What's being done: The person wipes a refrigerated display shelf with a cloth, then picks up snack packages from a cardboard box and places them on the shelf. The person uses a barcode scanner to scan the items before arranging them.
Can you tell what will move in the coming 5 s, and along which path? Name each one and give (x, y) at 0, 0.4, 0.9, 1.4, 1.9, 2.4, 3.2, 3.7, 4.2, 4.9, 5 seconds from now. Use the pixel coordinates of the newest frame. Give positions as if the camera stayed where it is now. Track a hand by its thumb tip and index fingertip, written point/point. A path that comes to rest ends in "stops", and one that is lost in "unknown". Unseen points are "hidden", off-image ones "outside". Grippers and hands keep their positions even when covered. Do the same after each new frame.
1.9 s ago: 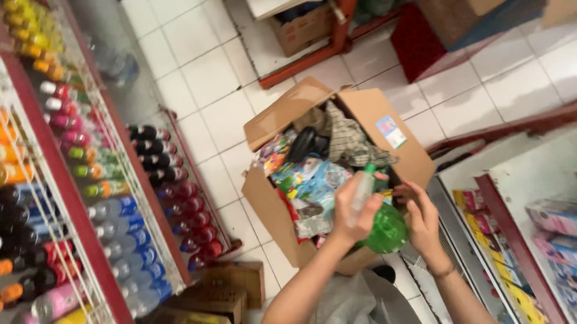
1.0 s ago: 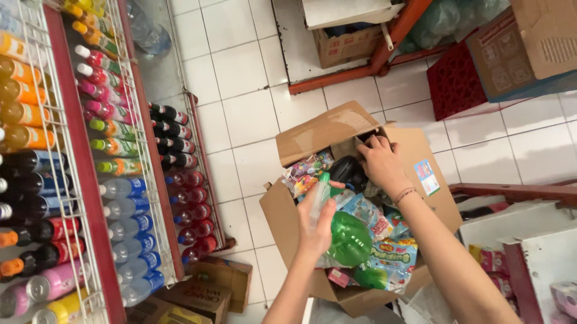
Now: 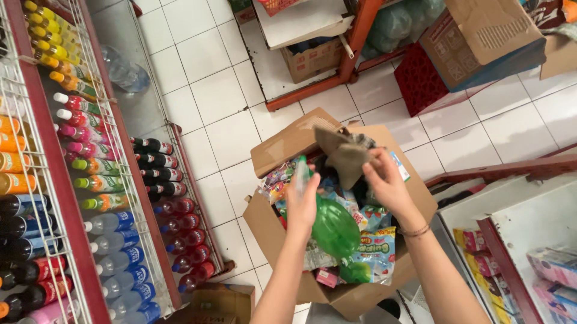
green spray bottle: (331, 222) (333, 198) (347, 181) stops
olive-brown wiping cloth: (345, 157) (388, 181) (404, 225) outside outside outside outside outside outside hidden hidden
left hand: (316, 175)/(313, 165) (327, 163)/(304, 149) (357, 211)/(337, 185) outside outside outside unknown
right hand: (363, 165)/(364, 157) (424, 173)/(427, 161) (430, 219)/(438, 191) outside outside outside unknown

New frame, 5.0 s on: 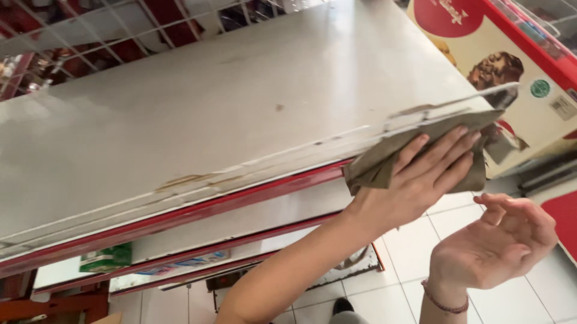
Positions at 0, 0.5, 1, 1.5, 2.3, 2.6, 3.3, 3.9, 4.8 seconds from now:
olive-brown wiping cloth: (424, 155) (301, 190) (143, 233) (140, 245) (14, 311) outside outside outside outside
left hand: (440, 176)/(464, 150) (322, 204)/(343, 186) (183, 232)/(187, 216) (162, 248)/(167, 232) (38, 305)/(25, 296) outside outside outside outside
right hand: (526, 248)/(525, 213) (465, 231)/(440, 204) (318, 231)/(304, 208) (254, 251)/(261, 237) outside outside (11, 311)/outside (39, 293)/(16, 261) (76, 303)/(46, 301)

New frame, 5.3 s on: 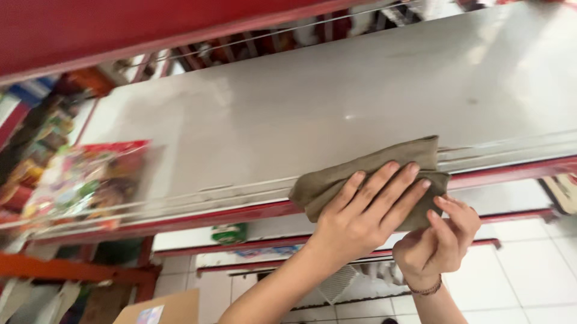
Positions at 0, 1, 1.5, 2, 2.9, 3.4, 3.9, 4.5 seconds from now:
olive-brown wiping cloth: (374, 184) outside (381, 192) (194, 245) (221, 258) (132, 278) (198, 266) (198, 253)
left hand: (402, 202)/(421, 173) outside (398, 200)/(409, 185) (215, 250)/(199, 232) (237, 274)/(236, 246) (141, 292)/(141, 269) (209, 278)/(211, 257) (221, 268)/(217, 240)
right hand: (438, 222)/(429, 212) outside (528, 229)/(530, 228) (301, 287)/(288, 277) (285, 263)/(279, 237) (276, 267)/(265, 245) (268, 269)/(255, 247) (260, 271)/(241, 251)

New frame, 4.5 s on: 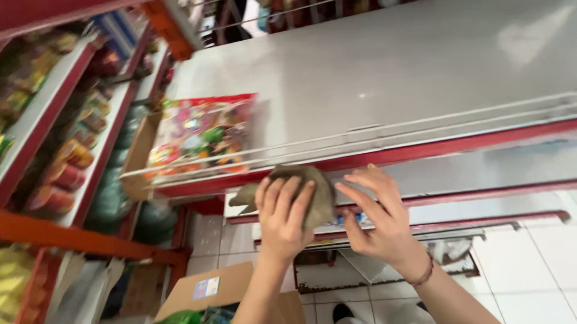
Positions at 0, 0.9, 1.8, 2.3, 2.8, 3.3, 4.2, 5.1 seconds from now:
olive-brown wiping cloth: (288, 193) outside outside outside outside (442, 146) (299, 196) (210, 200)
left hand: (308, 209)/(310, 181) outside outside outside outside (451, 145)/(467, 126) (304, 197)/(314, 181) (226, 202)/(203, 190)
right hand: (352, 210)/(341, 187) outside outside outside outside outside (341, 206)/(336, 188) (285, 203)/(276, 179)

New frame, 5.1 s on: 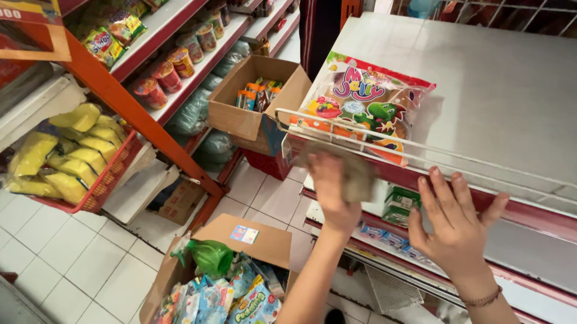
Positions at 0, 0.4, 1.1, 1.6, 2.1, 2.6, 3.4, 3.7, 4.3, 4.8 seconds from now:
olive-brown wiping cloth: (338, 171) (325, 165) outside outside outside outside hidden hidden hidden hidden
right hand: (417, 210)/(422, 181) (427, 218)/(428, 192) outside outside outside unknown

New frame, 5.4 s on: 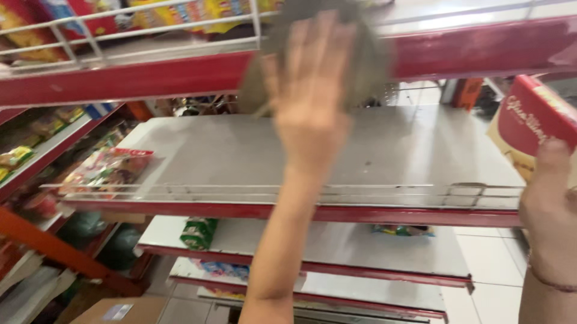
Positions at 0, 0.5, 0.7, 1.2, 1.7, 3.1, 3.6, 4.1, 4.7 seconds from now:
olive-brown wiping cloth: (316, 59) (321, 93) (216, 90) outside outside (154, 254) (173, 242) (198, 260) (202, 263)
left hand: (323, 83)/(343, 27) (329, 110)/(346, 71) (228, 112)/(229, 77) outside (18, 132)/outside (164, 272)/(150, 249) (179, 264)/(167, 236) (204, 276)/(192, 249) (208, 276)/(214, 256)
right hand: (533, 149)/(544, 130) (324, 160)/(347, 106) (248, 157)/(255, 103) (100, 152)/(114, 103) (98, 137)/(101, 92) (232, 279)/(233, 262) (237, 296)/(237, 275) (242, 286)/(246, 263) (255, 278)/(258, 258)

